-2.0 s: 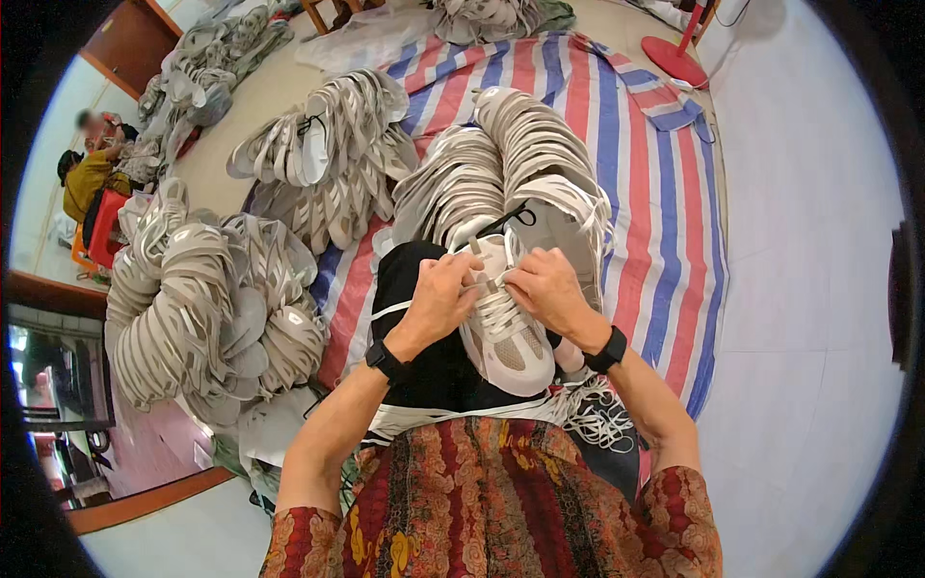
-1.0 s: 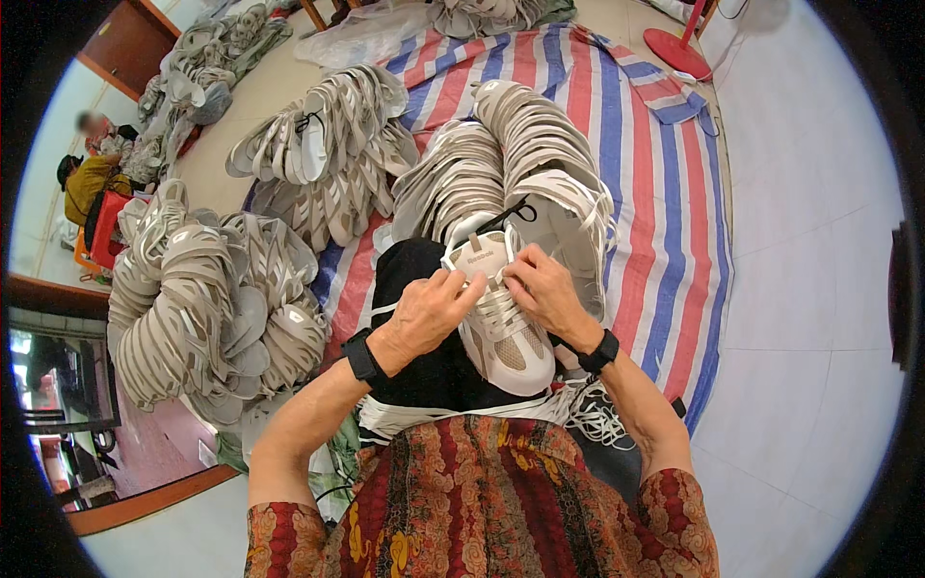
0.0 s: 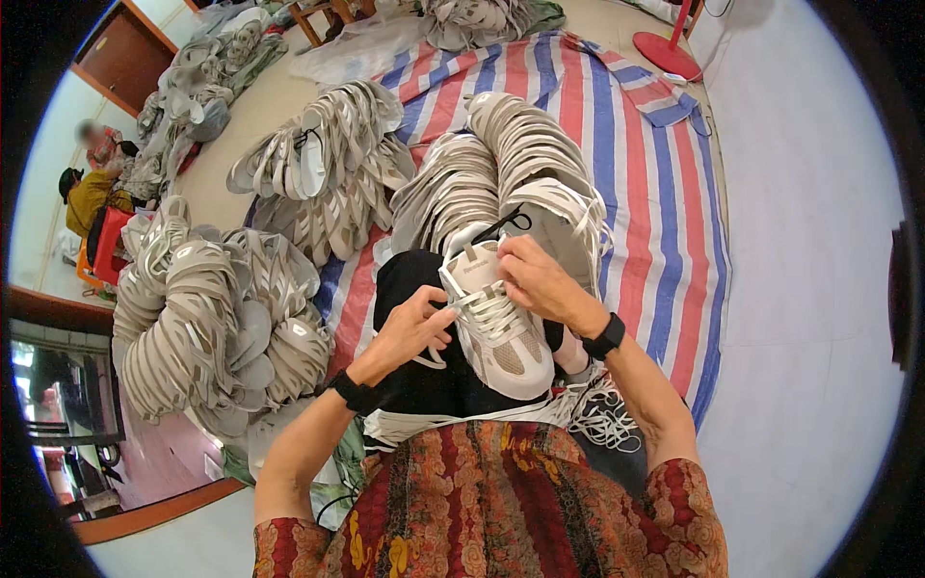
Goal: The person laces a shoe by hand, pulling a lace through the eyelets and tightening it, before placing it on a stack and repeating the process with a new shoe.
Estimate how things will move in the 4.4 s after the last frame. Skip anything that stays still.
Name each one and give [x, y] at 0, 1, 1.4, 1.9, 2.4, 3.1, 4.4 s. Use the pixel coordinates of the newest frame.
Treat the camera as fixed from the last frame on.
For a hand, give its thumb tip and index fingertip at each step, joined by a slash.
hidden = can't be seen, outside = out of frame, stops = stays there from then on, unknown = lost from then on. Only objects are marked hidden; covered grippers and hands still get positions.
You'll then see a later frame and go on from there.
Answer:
left hand: [451, 307]/[447, 299] [255, 442]/[257, 440] [274, 384]/[277, 375] [473, 253]/[479, 255] [491, 260]/[497, 264] [453, 303]/[453, 307] [464, 310]/[456, 309]
right hand: [508, 282]/[503, 269] [787, 250]/[789, 251] [715, 347]/[719, 326] [524, 277]/[523, 275] [523, 278]/[522, 281] [475, 292]/[474, 285] [617, 174]/[618, 169]

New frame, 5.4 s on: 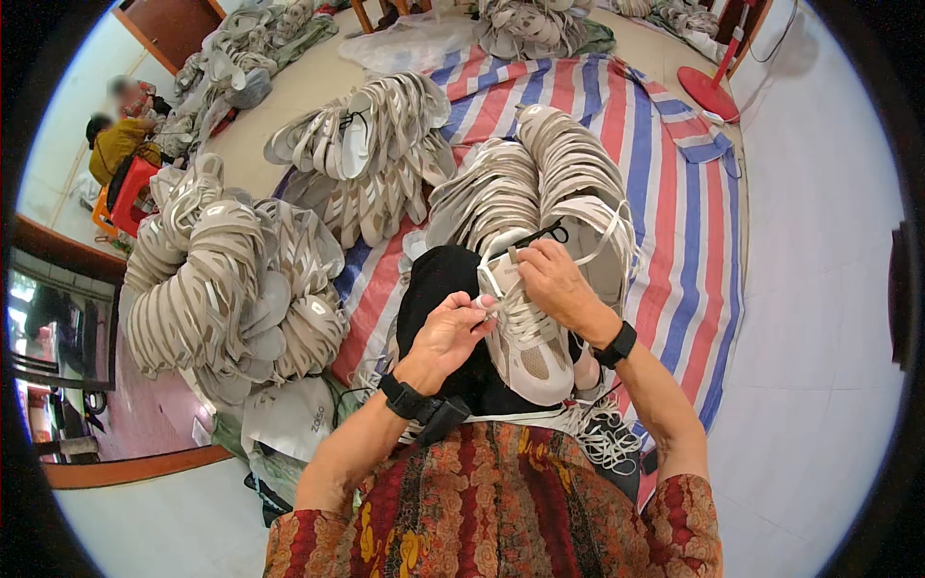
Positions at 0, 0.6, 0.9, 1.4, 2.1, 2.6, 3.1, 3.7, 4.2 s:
left hand: [479, 307]/[471, 299] [515, 261]/[516, 250] [530, 285]/[527, 283] [538, 289]/[538, 285] [250, 370]/[247, 374] [475, 292]/[473, 296] [303, 391]/[301, 388] [436, 252]/[440, 241] [525, 262]/[530, 266]
right hand: [529, 279]/[523, 267] [569, 252]/[555, 228] [567, 277]/[545, 250] [552, 290]/[544, 265] [533, 266]/[531, 259] [696, 234]/[699, 233] [800, 284]/[799, 276] [566, 278]/[563, 276] [554, 279]/[551, 278]

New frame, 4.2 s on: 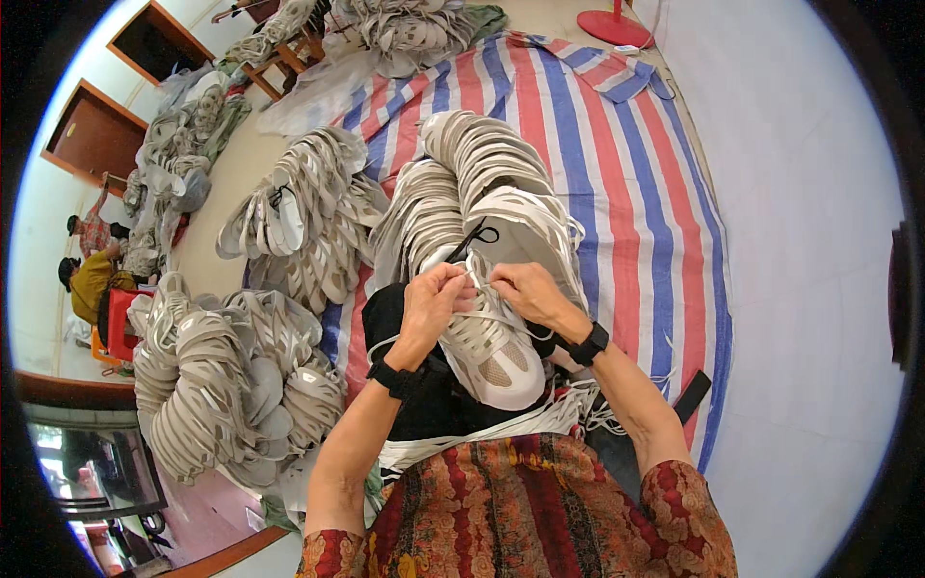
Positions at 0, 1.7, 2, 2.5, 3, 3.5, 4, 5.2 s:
left hand: [460, 277]/[468, 278] [438, 325]/[439, 334] [439, 316]/[436, 316] [436, 320]/[428, 319] [425, 320]/[413, 313] [476, 289]/[474, 288] [483, 290]/[485, 286] [429, 295]/[423, 281]
right hand: [496, 282]/[495, 281] [457, 316]/[448, 311] [453, 317]/[452, 314] [467, 273]/[470, 274] [475, 284]/[463, 272] [498, 283]/[470, 264] [500, 285]/[483, 268] [614, 202]/[611, 199]

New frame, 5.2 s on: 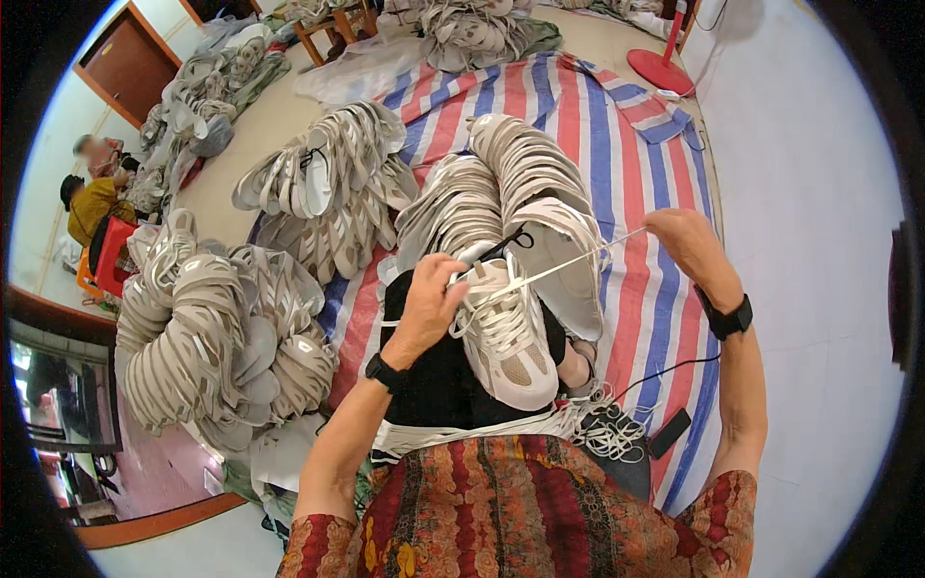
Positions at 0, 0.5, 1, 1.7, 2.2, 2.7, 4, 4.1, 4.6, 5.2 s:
white shoelace: [500, 311] [516, 303] [505, 311] [501, 307] [484, 325] [479, 328] [514, 313] [513, 313] [499, 307] [492, 312]
left hand: [463, 283]/[459, 268] [453, 325]/[431, 326] [325, 375]/[329, 376] [433, 271]/[426, 256] [456, 314]/[460, 320] [461, 306]/[458, 315] [510, 280]/[507, 280] [511, 279]/[509, 279] [384, 267]/[381, 269] [461, 327]/[458, 314]
right hand: [653, 233]/[650, 230] [679, 254]/[677, 237] [523, 276]/[518, 274] [512, 279]/[514, 277] [470, 294]/[467, 288] [482, 306]/[470, 299] [533, 278]/[527, 269] [533, 277]/[529, 270] [525, 272]/[523, 269] [528, 311]/[527, 299]

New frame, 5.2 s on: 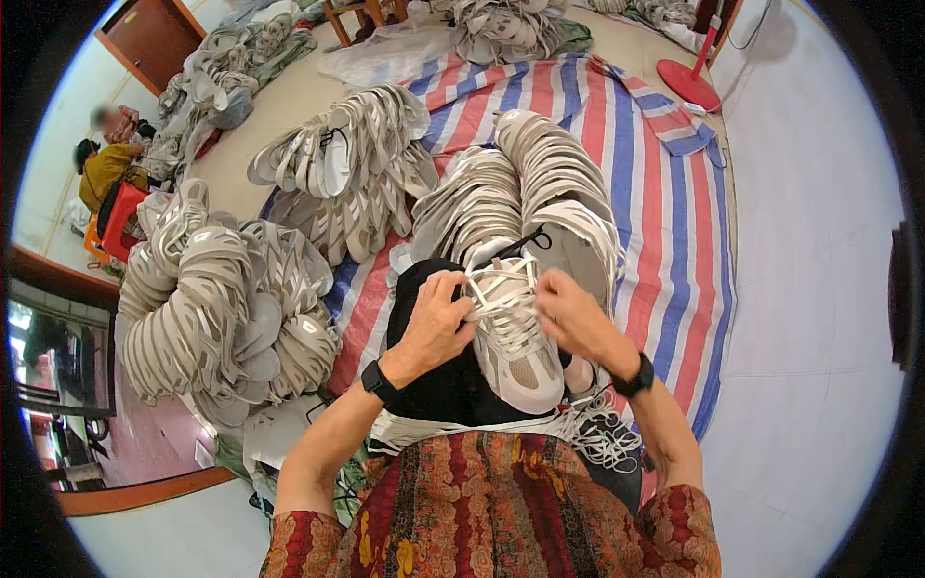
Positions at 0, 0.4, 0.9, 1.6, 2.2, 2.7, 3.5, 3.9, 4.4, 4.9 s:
beige laced shoe upper: [515, 338] [519, 334] [513, 336] [562, 259] [572, 240] hidden hidden hidden hidden hidden
white shoelace: [509, 311] [522, 283] [522, 283] hidden hidden hidden hidden hidden hidden hidden
corded bundle of beige shoe uppers: [520, 197] [520, 197] [527, 187] [526, 206] [533, 214] [536, 225] [515, 235] [583, 228] [488, 251] [459, 199]
beige unlaced shoe upper: hidden hidden hidden hidden hidden hidden [473, 198] [633, 242] [542, 403] [487, 297]
left hand: [472, 322]/[470, 308] [487, 319]/[485, 289] [548, 241]/[572, 200] [551, 208]/[562, 184] [426, 215]/[426, 192] [447, 224]/[450, 210] [442, 224]/[458, 213] [525, 356]/[592, 227] [462, 475]/[497, 461] [444, 269]/[424, 262]
right hand: [541, 312]/[541, 300] [547, 305]/[540, 279] [485, 300]/[498, 300] [572, 296]/[596, 262] [597, 258]/[603, 232] [520, 171]/[544, 198] [540, 148]/[520, 180] [699, 143]/[624, 169] [689, 379]/[497, 284] [539, 159]/[509, 168]

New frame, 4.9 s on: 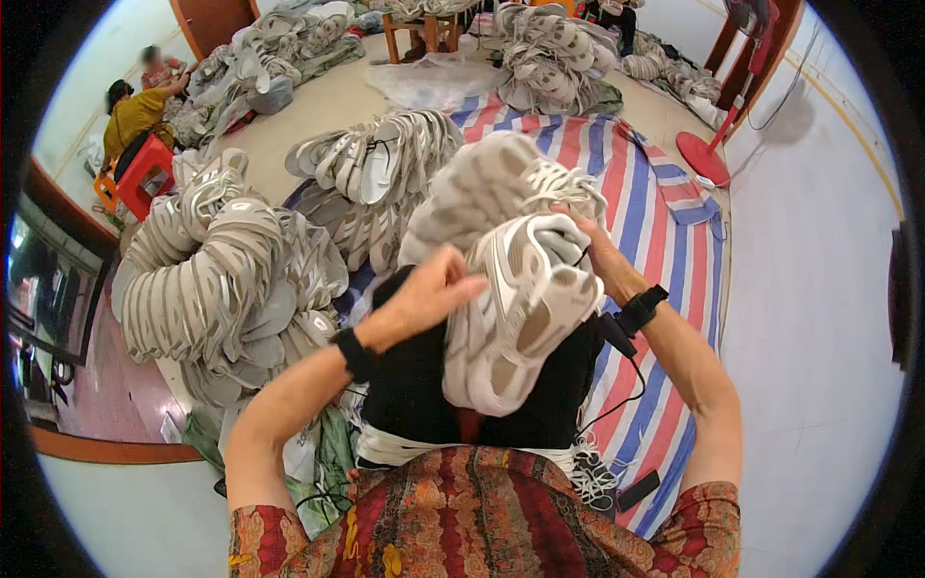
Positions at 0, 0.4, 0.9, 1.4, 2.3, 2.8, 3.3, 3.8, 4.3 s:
corded bundle of beige shoe uppers: [491, 231] [522, 234] [520, 224] [518, 222] [525, 233] [530, 225] [511, 227] stops
beige unlaced shoe upper: [517, 318] [531, 338] [513, 332] [510, 330] [511, 349] [496, 339] [502, 333] stops
white shoelace: hidden hidden hidden hidden hidden hidden [537, 452] [551, 404] [525, 403]
left hand: [482, 288]/[462, 280] [508, 295]/[511, 260] [521, 288]/[522, 248] [526, 272]/[504, 261] [518, 289]/[514, 248] [513, 267]/[500, 227] [462, 375]/[464, 375] [476, 422]/[479, 430] [493, 389]/[481, 401]
right hand: [577, 208]/[547, 211] [564, 248]/[545, 254] [554, 243]/[571, 258] [508, 286]/[514, 265] [540, 290]/[543, 273] [529, 277]/[540, 252] [547, 453]/[558, 452] [643, 385]/[646, 385] [620, 330]/[616, 303]

